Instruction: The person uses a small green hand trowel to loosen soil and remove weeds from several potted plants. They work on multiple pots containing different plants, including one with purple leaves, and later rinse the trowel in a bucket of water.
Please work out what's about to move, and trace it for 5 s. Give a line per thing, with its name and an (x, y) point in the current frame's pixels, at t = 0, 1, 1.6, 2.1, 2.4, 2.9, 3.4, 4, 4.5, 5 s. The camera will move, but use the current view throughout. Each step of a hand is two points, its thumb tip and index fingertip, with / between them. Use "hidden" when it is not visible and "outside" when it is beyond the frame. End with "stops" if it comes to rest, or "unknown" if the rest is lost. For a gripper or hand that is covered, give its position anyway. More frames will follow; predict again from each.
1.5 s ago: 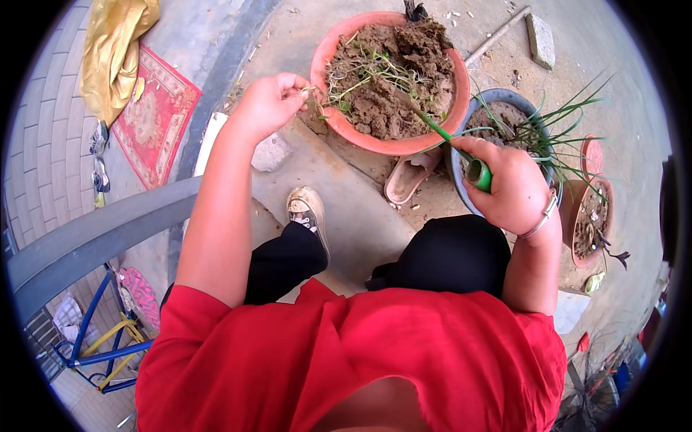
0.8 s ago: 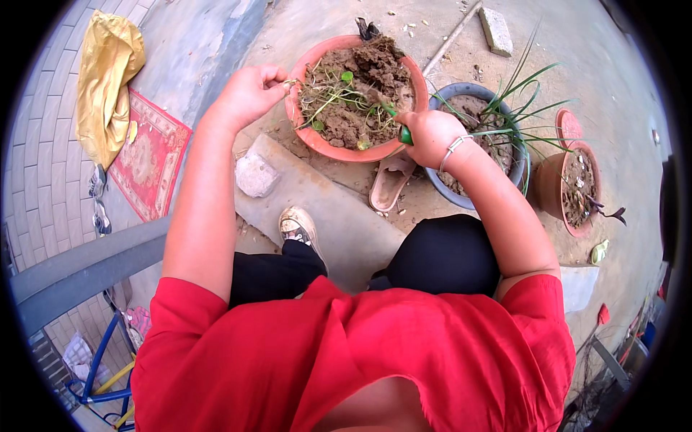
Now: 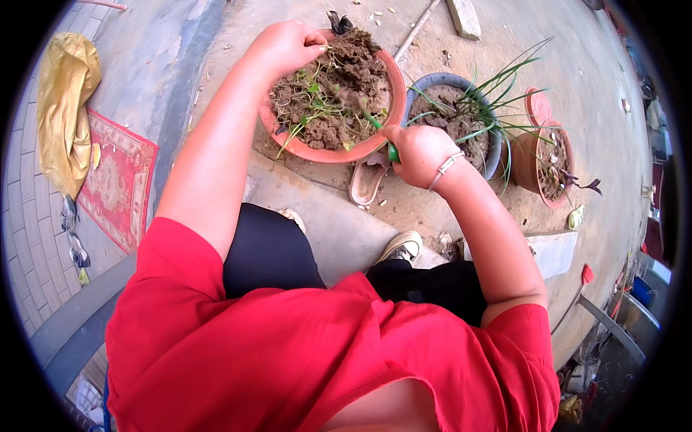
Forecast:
green hand trowel: (372, 121) (365, 132) (366, 135) (378, 134) (397, 122) (381, 122) (366, 124) (387, 117) (375, 122) (375, 111)
small weed sprig: (325, 49) (347, 106) (325, 80) hidden hidden hidden hidden hidden hidden hidden
left hand: (320, 54)/(319, 47) (337, 107)/(342, 103) (322, 82)/(326, 78) (316, 83)/(318, 76) (306, 82)/(308, 78) (323, 85)/(325, 81) (313, 87)/(318, 83) (311, 96)/(318, 93) (314, 105)/(307, 99) (314, 109)/(302, 104)
right hand: (402, 160)/(387, 135) (398, 178)/(382, 149) (396, 181)/(381, 150) (410, 182)/(395, 149) (424, 173)/(413, 139) (408, 171)/(397, 138) (387, 177)/(380, 143) (403, 173)/(399, 140) (402, 175)/(394, 144) (392, 158)/(389, 127)

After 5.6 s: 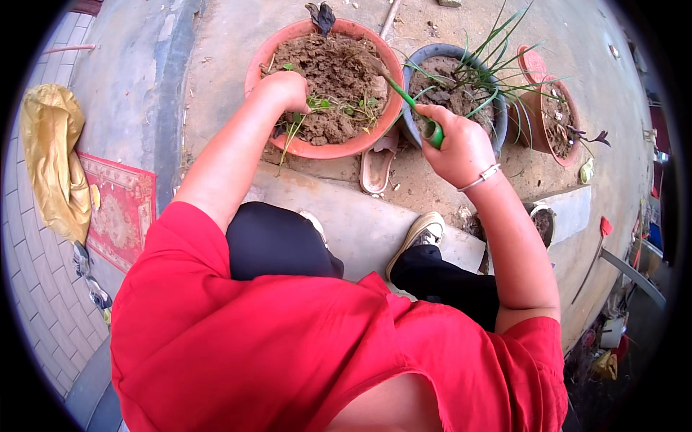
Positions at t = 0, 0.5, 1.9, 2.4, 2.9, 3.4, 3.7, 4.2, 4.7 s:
green hand trowel: (402, 94) (448, 125) (397, 128) (373, 112) (413, 82) (399, 121) (428, 117) (399, 125) (373, 126)
tangle of thin green weeds: (316, 105) (314, 95) (323, 97) (321, 103) (337, 98) (333, 99) (333, 97) (334, 99) (317, 109)
left hand: (303, 114)/(302, 99) (306, 85)/(304, 76) (322, 89)/(320, 82) (318, 89)/(330, 80) (329, 102)/(329, 86) (327, 102)/(327, 85) (324, 100)/(324, 89) (324, 107)/(329, 92) (310, 108)/(312, 100)
right hand: (427, 139)/(421, 111) (484, 191)/(482, 158) (430, 180)/(427, 148) (402, 149)/(400, 125) (430, 130)/(427, 103) (439, 177)/(424, 145) (459, 165)/(449, 137) (427, 183)/(415, 151) (412, 185)/(394, 154)

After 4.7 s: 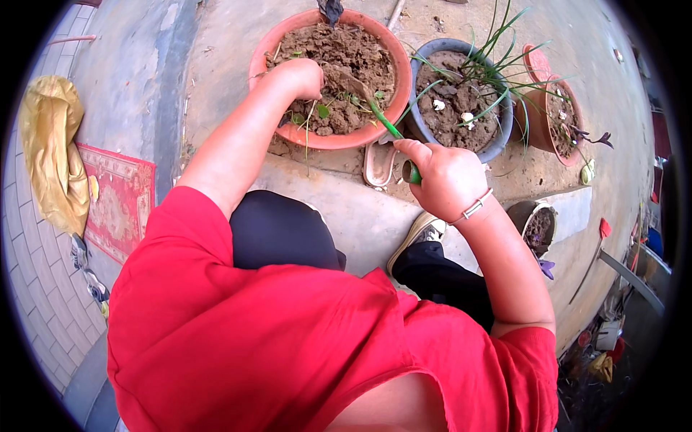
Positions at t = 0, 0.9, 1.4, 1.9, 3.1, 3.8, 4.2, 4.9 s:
green hand trowel: (381, 117) (417, 160) (388, 156) (383, 132) (394, 127) (370, 132) (335, 119) (373, 124)
tangle of thin green weeds: (322, 99) (322, 90) (322, 84) (324, 63) (312, 75) stops
left hand: (315, 99)/(317, 90) (309, 112)/(307, 85) (307, 102)/(306, 85) (315, 77)/(317, 62) (290, 98)/(291, 82) (275, 106)/(269, 95) (282, 109)/(276, 93) (272, 87)/(272, 81)
right hand: (418, 177)/(402, 145) (467, 206)/(459, 176) (415, 192)/(415, 169) (416, 179)/(417, 154) (442, 186)/(424, 150) (395, 158)/(391, 137) (341, 136)/(353, 121) (400, 142)/(393, 129)

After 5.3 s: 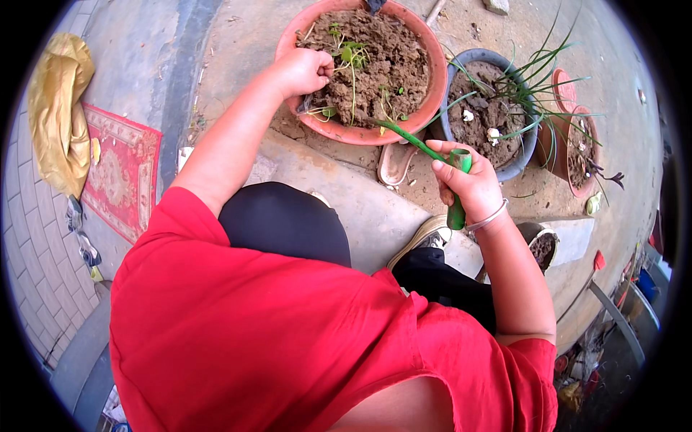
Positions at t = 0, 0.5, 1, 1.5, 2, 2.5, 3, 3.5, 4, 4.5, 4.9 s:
green hand trowel: (409, 137) (411, 144) (410, 145) (408, 146) (403, 146) (404, 123) (410, 139) (403, 146) (397, 169) (409, 160) (462, 112)
left hand: (321, 82)/(325, 75) (316, 82)/(317, 79) (327, 75)/(324, 73) (331, 76)/(328, 73) (326, 74)/(325, 74) (341, 91)/(345, 77) (323, 66)/(330, 53) (333, 62)/(334, 55) (293, 53)/(318, 28) (302, 61)/(313, 37) (303, 65)/(311, 41)
right hand: (433, 165)/(429, 145) (432, 183)/(433, 158) unknown

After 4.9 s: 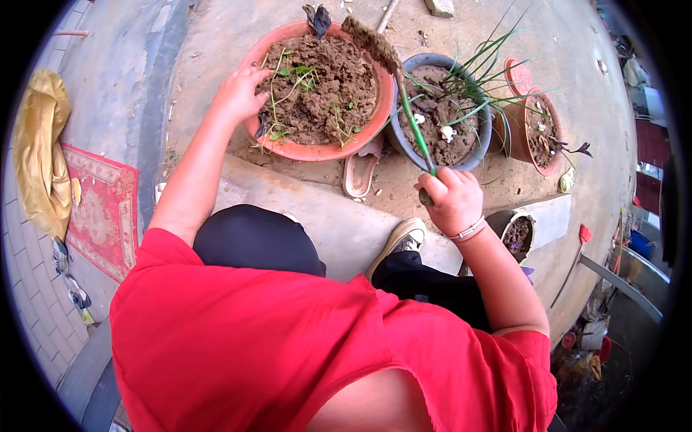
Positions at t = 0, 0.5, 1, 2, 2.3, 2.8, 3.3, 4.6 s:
green hand trowel: (409, 114) (407, 129) (491, 119) (474, 175) (476, 183) (480, 133) (470, 143) (486, 148)
left hand: (262, 94)/(268, 71) (271, 94)/(277, 71) (257, 96)/(263, 70) (253, 139)/(258, 104) (273, 122)/(279, 90) (308, 129)/(309, 104) (451, 165)/(463, 143) (447, 126)/(464, 83)
right hand: (427, 193)/(424, 185) (428, 190)/(429, 185) (488, 183)/(499, 180) (473, 218)/(481, 217) (485, 230)/(490, 219) (492, 147)/(493, 137) (489, 160)/(486, 155) (494, 167)/(498, 156)

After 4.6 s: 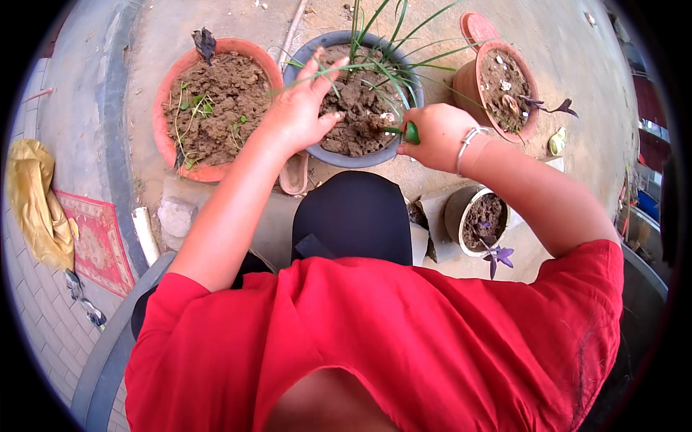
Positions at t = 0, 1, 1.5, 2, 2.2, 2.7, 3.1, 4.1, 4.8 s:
green hand trowel: (391, 131) (389, 140) (404, 156) (396, 151) (412, 139) (437, 135) (427, 134) (415, 150) (406, 139)
left hand: (336, 117)/(344, 62) (306, 137)/(304, 87) (299, 137)/(300, 88) (299, 136)/(301, 90) (297, 135)/(302, 92) (310, 122)/(320, 89) (316, 114)/(328, 86) (302, 135)/(312, 102) (293, 124)/(302, 94)
right hand: (403, 153)/(413, 137) (426, 164)/(426, 155) (434, 179)/(435, 170) (425, 173)/(428, 166) (446, 175)/(449, 165) (452, 155)/(457, 143) (445, 157)/(447, 149) (449, 178)/(447, 171) (437, 180)/(438, 172)

